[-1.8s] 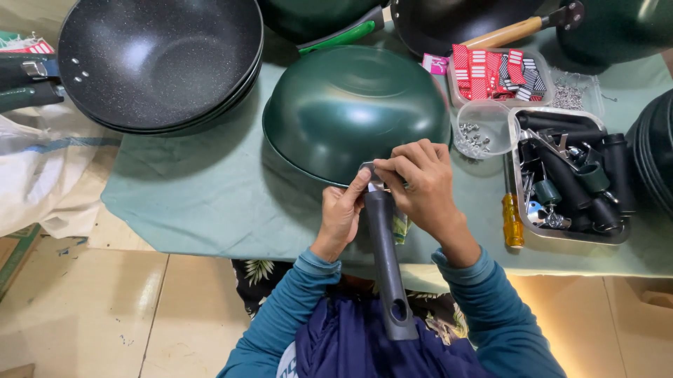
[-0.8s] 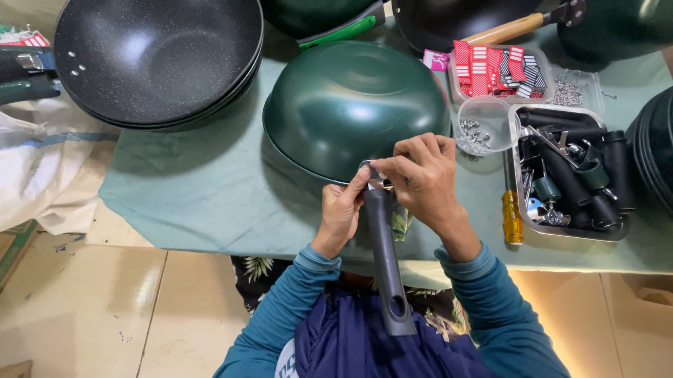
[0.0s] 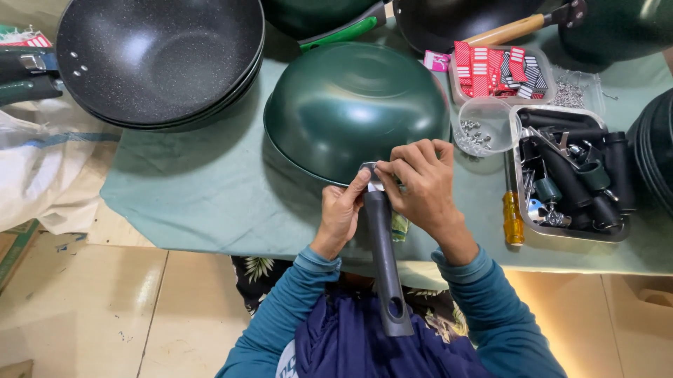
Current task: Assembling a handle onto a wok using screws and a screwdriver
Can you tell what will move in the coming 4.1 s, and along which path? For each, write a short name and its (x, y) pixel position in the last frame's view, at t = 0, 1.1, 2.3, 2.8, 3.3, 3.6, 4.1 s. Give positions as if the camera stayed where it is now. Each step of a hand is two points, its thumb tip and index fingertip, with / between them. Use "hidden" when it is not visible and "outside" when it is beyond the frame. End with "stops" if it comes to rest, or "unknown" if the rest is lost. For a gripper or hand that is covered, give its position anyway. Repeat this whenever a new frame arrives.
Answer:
black handle with metal bracket: (384, 253) (382, 253) (371, 257) (365, 255) (379, 186) stops
left hand: (365, 178)/(369, 176) (364, 177)/(368, 177) (362, 182)/(365, 185) (363, 183)/(360, 188) (341, 215)/(333, 197) (388, 172)/(395, 160) (470, 125)/(481, 122)
right hand: (378, 161)/(384, 169) (377, 163)/(383, 171) (369, 177)/(371, 176) (363, 185)/(368, 187) (366, 182)/(371, 188) (414, 167)/(414, 162) (485, 129)/(480, 123)

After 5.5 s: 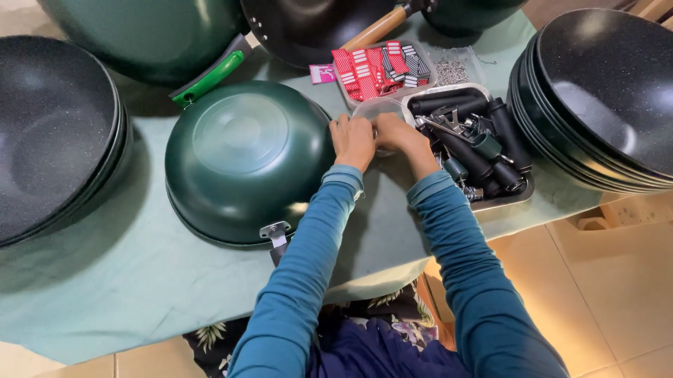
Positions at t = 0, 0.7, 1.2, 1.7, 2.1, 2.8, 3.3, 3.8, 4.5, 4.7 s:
left hand: (369, 132)/(365, 136) (361, 121)/(367, 118) (359, 119)/(367, 114) (364, 117)/(369, 102) (377, 127)/(376, 108) (372, 123)/(375, 110) stops
right hand: (370, 148)/(370, 140) (371, 147)/(369, 137) (371, 135)/(368, 132) (381, 123)/(371, 115) (386, 127)/(374, 107) (382, 129)/(379, 97) (381, 128)/(380, 92) (388, 112)/(384, 93) (384, 120)/(384, 98) (385, 118)/(384, 97)

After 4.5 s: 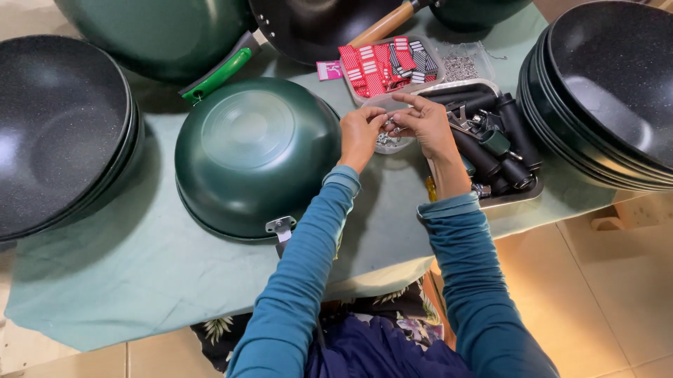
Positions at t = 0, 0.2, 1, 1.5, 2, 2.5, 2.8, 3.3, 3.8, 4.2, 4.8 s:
black handle with metal bracket: (282, 247) (282, 247) (282, 247) (282, 247) (282, 247) (293, 306) (280, 310) (269, 320) (277, 317) stops
small silver nut: (280, 223) (280, 223) (280, 223) (280, 223) (280, 223) (285, 210) (274, 202) (269, 207) (272, 207) stops
short silver screw: (390, 122) (391, 120) (353, 155) (310, 232) (316, 229) (328, 233) hidden hidden hidden hidden hidden
left hand: (384, 117)/(385, 112) (385, 118)/(387, 112) (311, 151)/(320, 140) (257, 260)/(267, 253) (275, 247)/(277, 239) (279, 226)/(282, 221) (270, 217)/(280, 216) (265, 222)/(274, 217) (268, 222)/(277, 217) (270, 223)/(279, 219) (271, 221)/(286, 229)
right hand: (394, 118)/(394, 96) (395, 116)/(394, 94) (356, 157)/(353, 138) (309, 235)/(303, 222) (318, 222)/(311, 219) (332, 234)/(325, 224) (318, 219)/(313, 212) (313, 215)/(309, 200) (307, 212)/(308, 195) (314, 208)/(310, 203) (321, 214)/(327, 212)

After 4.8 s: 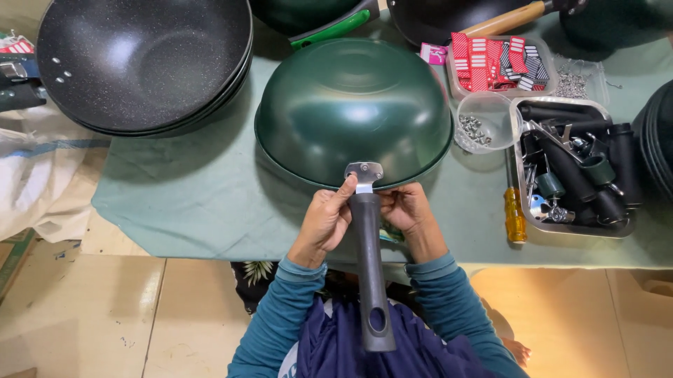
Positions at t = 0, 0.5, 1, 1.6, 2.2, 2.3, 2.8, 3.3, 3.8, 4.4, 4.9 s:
small silver nut: hidden hidden (412, 186) (372, 165) stops
right hand: (386, 188)/(392, 187) (406, 195)/(401, 201) (424, 194)/(416, 177) (381, 170)/(373, 163) (383, 172)/(374, 163) (382, 170)/(374, 162) (375, 170)/(378, 164) (370, 172)/(378, 166) (372, 169)/(376, 160) stops

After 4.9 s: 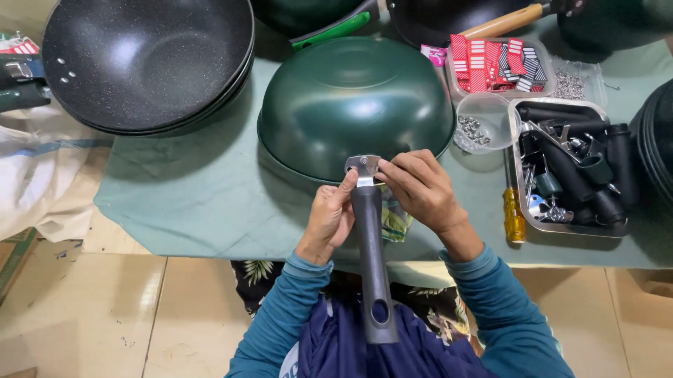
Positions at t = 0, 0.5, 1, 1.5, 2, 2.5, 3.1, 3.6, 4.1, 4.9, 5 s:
left hand: (355, 173)/(366, 187) (352, 174)/(359, 166) (352, 175)/(357, 165) (352, 175)/(360, 168) (352, 177)/(358, 167) (353, 177)/(359, 167) (354, 177)/(360, 169) (353, 181)/(360, 174) (354, 182)/(360, 175) (356, 182)/(361, 180) (357, 182)/(364, 180)
right hand: (378, 170)/(379, 163) (379, 171)/(374, 165) (374, 168)/(374, 160) (395, 172)/(383, 162) (415, 173)/(387, 180) (414, 174)/(381, 164) (417, 176)/(387, 184) (412, 175)/(388, 186) (380, 175)/(380, 174) (379, 177)/(386, 179) (380, 177)/(387, 181)

